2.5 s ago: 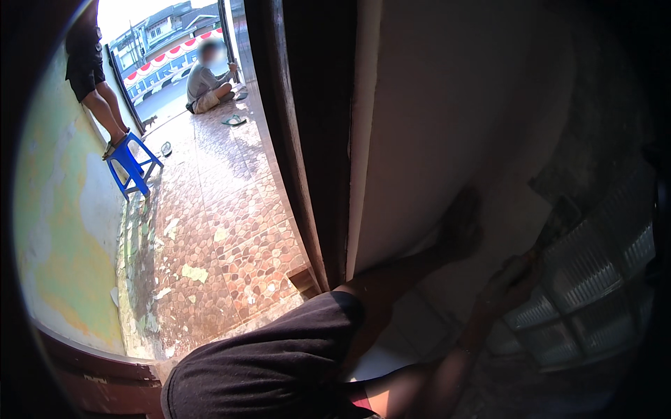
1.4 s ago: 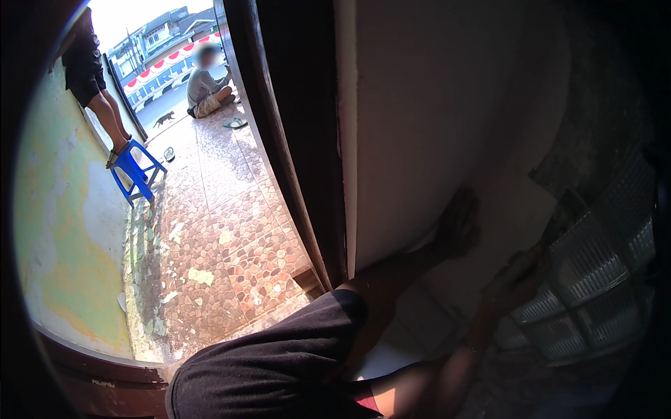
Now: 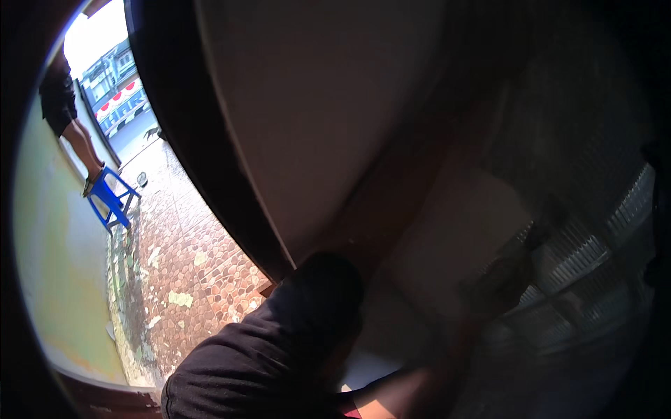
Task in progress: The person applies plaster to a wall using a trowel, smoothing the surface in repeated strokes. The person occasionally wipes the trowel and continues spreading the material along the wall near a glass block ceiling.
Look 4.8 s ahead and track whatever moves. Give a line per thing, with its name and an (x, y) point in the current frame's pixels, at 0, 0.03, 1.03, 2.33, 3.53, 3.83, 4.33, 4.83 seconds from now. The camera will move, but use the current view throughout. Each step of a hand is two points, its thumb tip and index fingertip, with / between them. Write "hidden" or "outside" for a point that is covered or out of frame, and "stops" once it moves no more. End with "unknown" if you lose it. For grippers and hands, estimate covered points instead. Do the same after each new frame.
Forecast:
metal scraper with yellow handle: (526, 247) (528, 248) (537, 255) (476, 213) (480, 207) (483, 205) (483, 201) (486, 198)
left hand: (506, 8)/outside (510, 17)/outside (486, 143)/(476, 97) (479, 182)/(490, 202) (487, 171)/(490, 197) (489, 177)/(491, 204) (488, 171)/(490, 201) (493, 164)/(495, 196)
right hand: (510, 258)/(523, 249) (510, 259)/(526, 251) (523, 266)/(526, 255) (456, 237)/(474, 220) (461, 229)/(485, 208) (456, 232)/(479, 212) (457, 230)/(479, 207) (465, 223)/(489, 200)

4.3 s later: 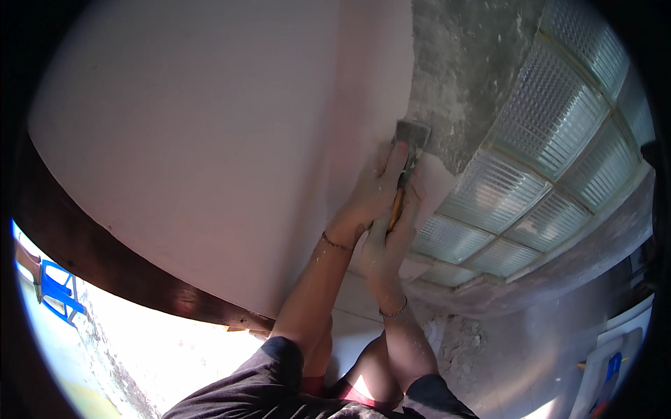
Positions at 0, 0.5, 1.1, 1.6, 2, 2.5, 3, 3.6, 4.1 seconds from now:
metal scraper with yellow handle: (405, 176) (407, 174) (411, 168) (403, 157) (404, 181) (403, 182) (401, 174) (406, 166) (418, 142)
left hand: (402, 147)/(411, 172) (407, 139)/(416, 167) (409, 131)/(418, 161) (404, 111)/(420, 144) (403, 140)/(418, 165) (402, 144)/(416, 169) (404, 136)/(414, 160) (408, 125)/(418, 152) (424, 93)/(436, 126)
right hand: (387, 212)/(402, 182) (392, 205)/(411, 175) (395, 198)/(409, 172) (399, 175)/(401, 156) (388, 212)/(412, 179) (384, 214)/(412, 179) (384, 205)/(404, 172) (388, 198)/(407, 165) (413, 173)/(429, 141)

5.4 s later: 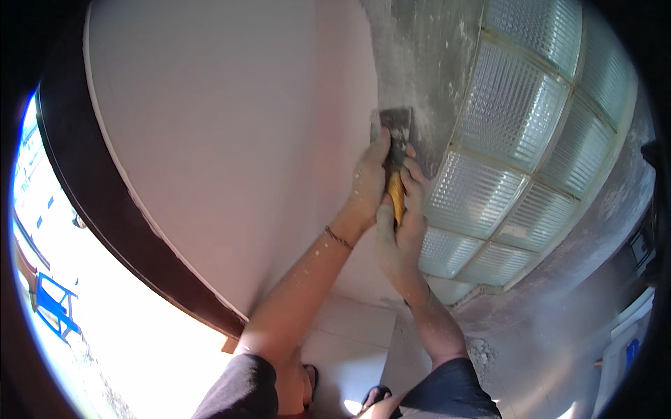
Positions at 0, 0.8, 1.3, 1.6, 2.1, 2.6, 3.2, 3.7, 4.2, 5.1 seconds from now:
metal scraper with yellow handle: (394, 168) (387, 160) (390, 159) (389, 147) (390, 138) (393, 151) (384, 151) (386, 149) (384, 141) (396, 124)
left hand: (378, 126)/(408, 153) (379, 119)/(399, 145) (384, 114)/(403, 143) (385, 106)/(406, 136) (385, 96)/(406, 124) (389, 107)/(406, 132) (381, 104)/(398, 134) (383, 105)/(399, 135) (385, 100)/(403, 131) (388, 98)/(413, 125)
right hand: (389, 200)/(401, 172) (375, 196)/(392, 161) (375, 188)/(397, 155) (377, 183)/(394, 153) (375, 172)/(395, 139) (383, 180)/(395, 151) (371, 181)/(391, 152) (375, 180)/(393, 152) (375, 174)/(393, 144) (380, 159)/(401, 129)

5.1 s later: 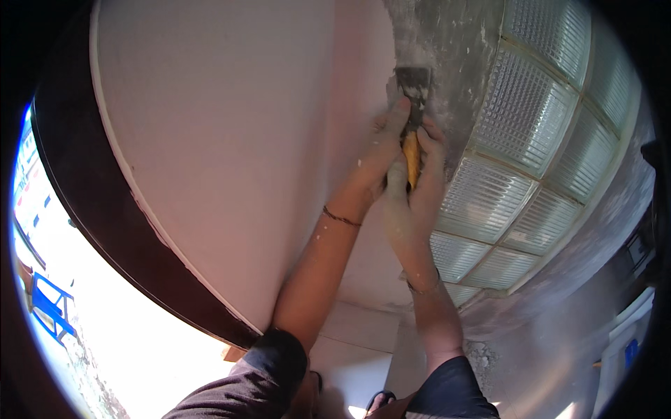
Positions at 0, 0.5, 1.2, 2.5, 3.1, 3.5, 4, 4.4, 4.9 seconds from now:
metal scraper with yellow handle: (412, 127) (410, 133) (402, 150) (409, 147) (413, 136) (412, 135) (417, 130) (417, 128) (422, 120)
left hand: (404, 101)/(428, 129) (404, 99)/(421, 125) (402, 119)/(394, 110) (387, 148)/(409, 107) (389, 141)/(412, 105) (391, 137)/(412, 100) (436, 133)/(415, 94) (446, 136)/(413, 91) (451, 137)/(414, 87)
right hand: (397, 163)/(418, 132) (402, 158)/(413, 131) (391, 176)/(412, 124) (380, 173)/(396, 137) (381, 169)/(397, 140) (382, 160)/(396, 139) (381, 149)/(400, 126) (379, 147)/(398, 117) (384, 136)/(403, 105)

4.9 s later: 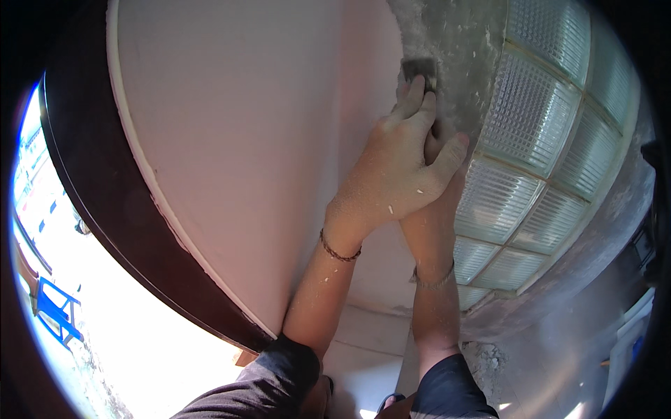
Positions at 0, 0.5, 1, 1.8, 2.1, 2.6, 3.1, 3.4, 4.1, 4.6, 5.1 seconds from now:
metal scraper with yellow handle: (432, 124) (433, 115) (423, 125) (420, 108) (418, 111) (416, 116) (418, 108) (414, 106) (420, 86) (428, 68) (428, 60)
left hand: (462, 140)/(423, 92) (435, 111)/(416, 92) (447, 129)/(418, 120) (438, 113)/(415, 101) (435, 112)/(411, 89) (436, 107)/(409, 83) (436, 107)/(411, 84) (439, 100)/(412, 74) (442, 88)/(416, 72) (449, 72)/(423, 71) (444, 69)/(419, 71)
right hand: (396, 140)/(414, 110) (424, 160)/(446, 115) (395, 174)/(409, 155) (393, 163)/(401, 149) (392, 160)/(394, 143) (392, 154)/(393, 132) (391, 145)/(396, 122) (395, 142)/(395, 121) (396, 136)/(393, 126) (401, 126)/(399, 116) (409, 121)/(406, 105)

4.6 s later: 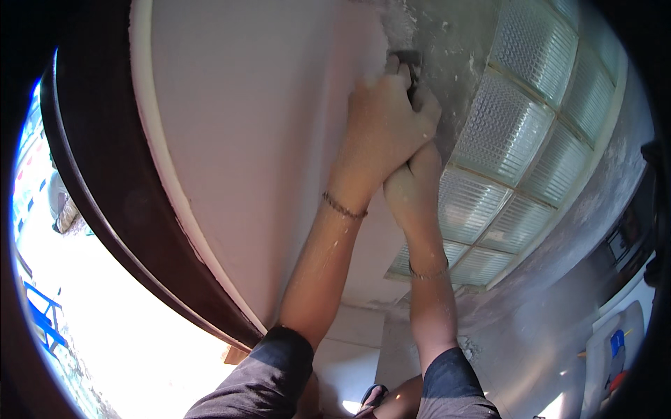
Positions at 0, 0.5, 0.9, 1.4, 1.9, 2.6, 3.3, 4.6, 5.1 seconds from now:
metal scraper with yellow handle: (413, 92) (414, 84) (416, 82) (416, 79) (414, 70) (414, 58) (415, 50) (411, 34) (424, 99)
left hand: (433, 98)/(409, 93) (428, 95)/(405, 93) (427, 92)/(408, 91) (430, 91)/(410, 87) (430, 77)/(410, 73) (423, 65)/(404, 64) (426, 57)/(409, 57) (424, 40)/(403, 45) (437, 124)/(410, 97)
right hand: (385, 143)/(383, 133) (392, 138)/(390, 122) (394, 137)/(391, 127) (400, 141)/(395, 130) (397, 126)/(397, 116) (400, 113)/(398, 104) (404, 104)/(401, 94) (408, 84)/(410, 80) (393, 174)/(406, 147)

